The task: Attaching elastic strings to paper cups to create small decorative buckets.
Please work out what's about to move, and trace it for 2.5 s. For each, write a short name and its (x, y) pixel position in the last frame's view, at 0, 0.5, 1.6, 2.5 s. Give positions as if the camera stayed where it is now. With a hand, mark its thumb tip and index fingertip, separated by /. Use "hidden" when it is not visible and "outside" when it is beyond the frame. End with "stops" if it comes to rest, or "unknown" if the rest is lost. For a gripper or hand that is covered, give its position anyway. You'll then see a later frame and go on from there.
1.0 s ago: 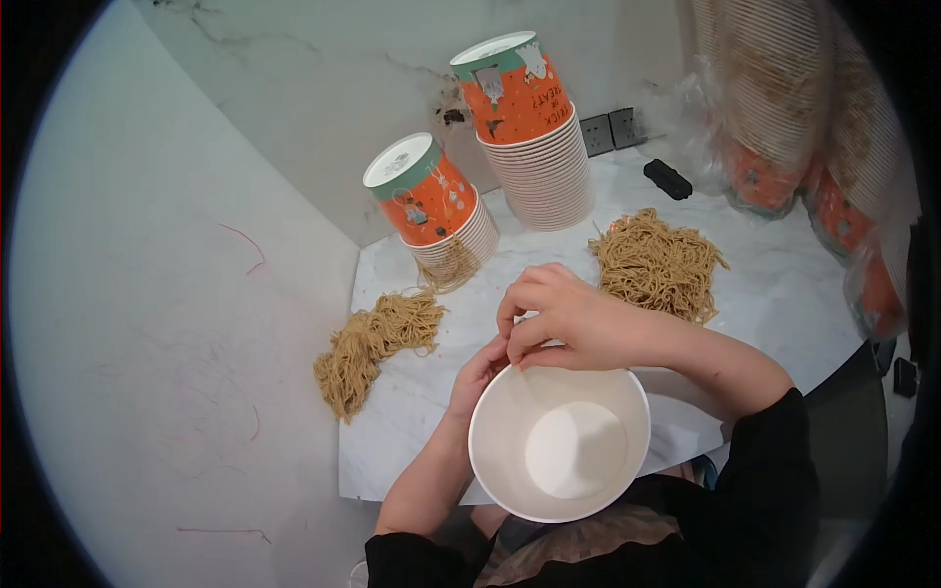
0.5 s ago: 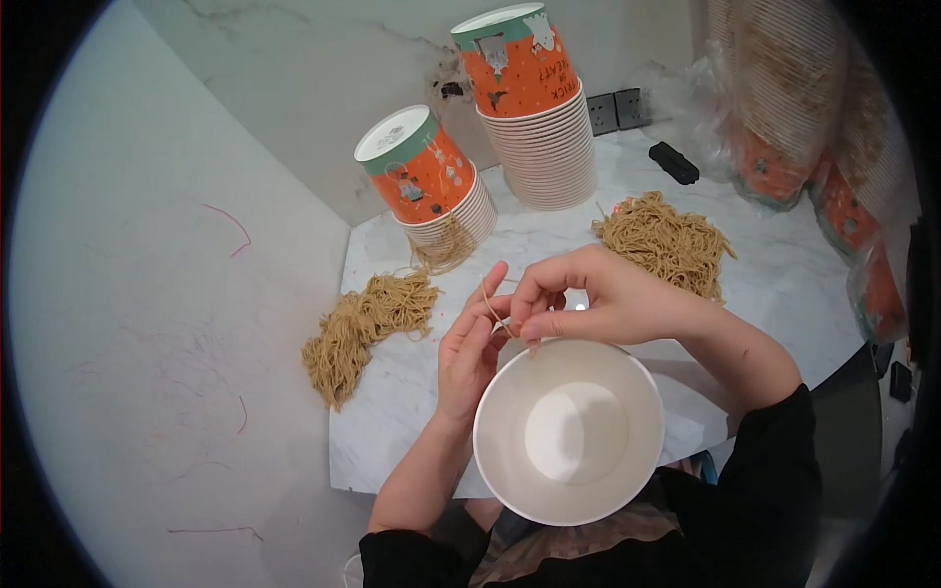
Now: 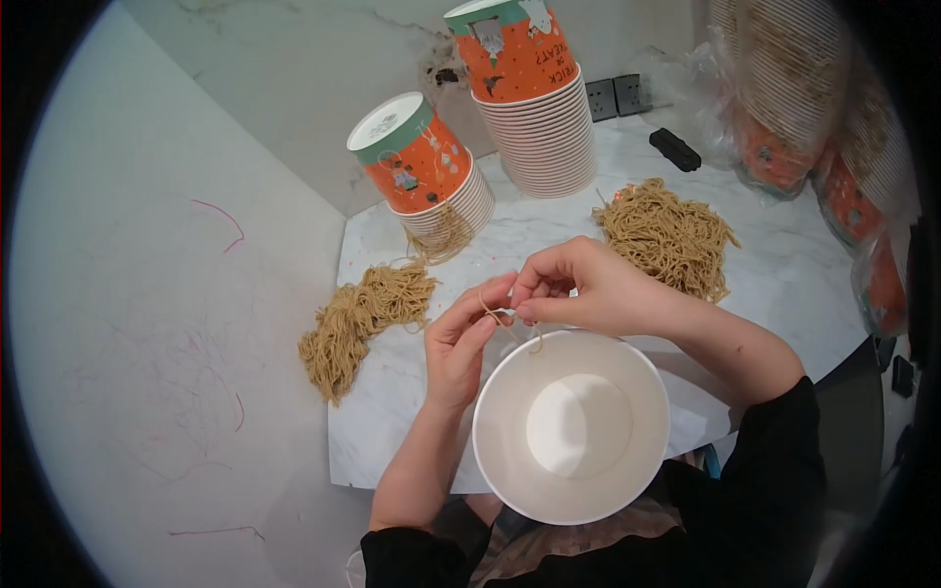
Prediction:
left hand: (489, 322)/(499, 288) (491, 323)/(497, 299) (489, 339)/(496, 304) (516, 356)/(511, 299)
right hand: (527, 316)/(524, 312) (519, 324)/(519, 316) (522, 352)/(518, 335) (527, 348)/(523, 336)

